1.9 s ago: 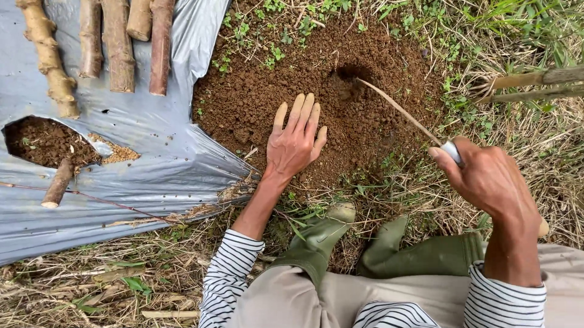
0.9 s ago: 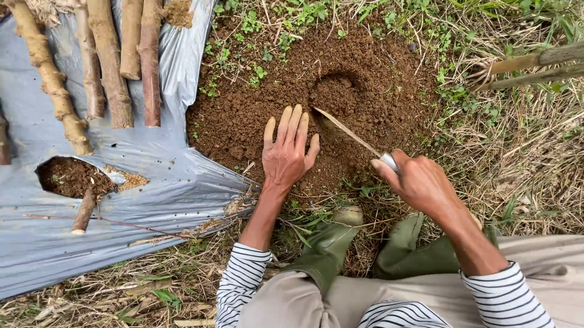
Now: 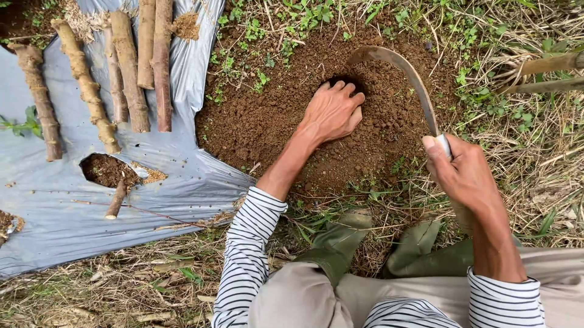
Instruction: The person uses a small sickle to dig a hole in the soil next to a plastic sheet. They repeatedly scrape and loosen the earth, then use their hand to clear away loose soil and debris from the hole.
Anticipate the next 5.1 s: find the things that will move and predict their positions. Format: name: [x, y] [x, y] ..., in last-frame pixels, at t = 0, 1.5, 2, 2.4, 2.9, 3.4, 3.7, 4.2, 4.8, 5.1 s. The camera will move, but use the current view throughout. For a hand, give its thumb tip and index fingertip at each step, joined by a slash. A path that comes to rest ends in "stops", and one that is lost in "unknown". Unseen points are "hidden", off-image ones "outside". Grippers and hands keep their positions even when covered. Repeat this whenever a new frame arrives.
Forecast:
small curved sickle with wooden handle: [431, 118] [374, 169] [372, 140] [385, 140] [397, 163] [360, 145] [384, 139] [381, 148] [413, 125] [412, 128]
left hand: [358, 109]/[357, 104] [306, 144]/[304, 125] [313, 145]/[311, 130] [324, 149]/[323, 134] [324, 152]/[324, 135] [323, 154]/[324, 138] [324, 153]/[325, 136] [323, 152]/[324, 136] [358, 104]/[355, 88] [351, 109]/[346, 111]
right hand: [429, 146]/[433, 167] [371, 196]/[377, 206] [378, 163]/[378, 180] [386, 166]/[387, 186] [395, 194]/[399, 211] [366, 173]/[369, 188] [384, 167]/[385, 184] [388, 170]/[396, 189] [409, 151]/[407, 172] [409, 153]/[407, 174]

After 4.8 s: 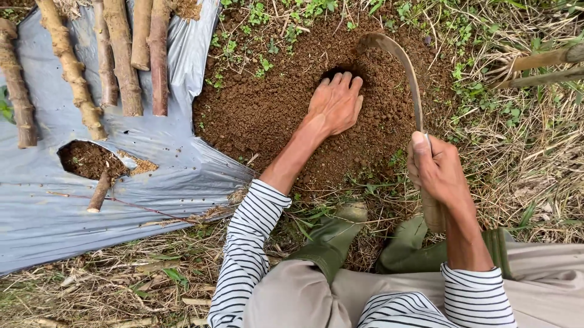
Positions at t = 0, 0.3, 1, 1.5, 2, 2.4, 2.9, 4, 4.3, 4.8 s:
small curved sickle with wooden handle: [419, 117] [418, 120] [397, 134] [395, 166] [377, 158] [364, 149] [367, 146] [394, 145] [387, 162] [424, 126]
left hand: [359, 98]/[356, 83] [353, 103]/[347, 105] [314, 147]/[306, 144] [317, 175]/[310, 137] [318, 161]/[310, 130] [316, 163]/[308, 136] [312, 161]/[303, 138] [311, 163]/[302, 140] [310, 161]/[299, 139] [313, 157]/[301, 138]
right hand: [416, 142]/[411, 164] [415, 144]/[411, 166] [396, 157]/[399, 178] [404, 200]/[411, 190] [375, 177]/[382, 185] [367, 174]/[368, 186] [365, 170]/[367, 182] [389, 164]/[396, 182] [390, 177]/[403, 186] [438, 144]/[473, 141]

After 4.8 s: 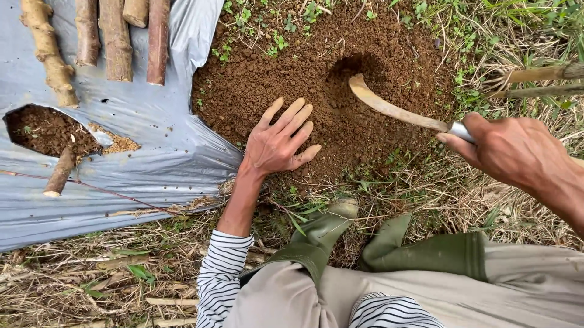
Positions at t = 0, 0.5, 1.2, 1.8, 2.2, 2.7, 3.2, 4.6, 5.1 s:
small curved sickle with wooden handle: [433, 124] [412, 97] [406, 108] [383, 148] [388, 131] [398, 129] [379, 134] [424, 154] [400, 123]
right hand: [447, 143]/[478, 142] [430, 115]/[456, 126] [417, 123]/[442, 132] [393, 164]/[397, 168] [391, 152]/[394, 159] [399, 146]/[407, 156] [385, 149]/[395, 154] [429, 171]/[451, 177] [408, 144]/[415, 155]

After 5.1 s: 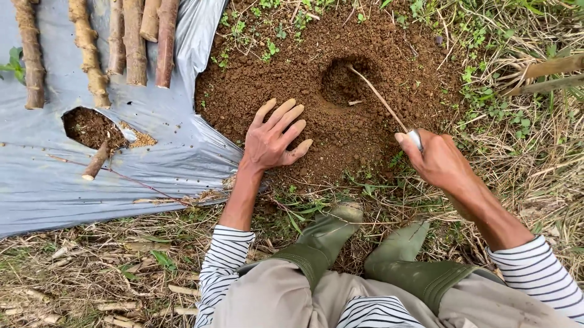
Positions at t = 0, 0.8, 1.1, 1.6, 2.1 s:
small curved sickle with wooden handle: [399, 122] [405, 144] [407, 138] [411, 132] [426, 89]
left hand: [313, 138]/[305, 123] [313, 137]/[305, 123] [313, 137]/[304, 123] [313, 137]/[305, 124] [338, 134]/[336, 126]
right hand: [406, 143]/[416, 156] [407, 161]/[419, 171] [411, 157]/[425, 165] [416, 156]/[425, 165] [431, 113]/[439, 120]

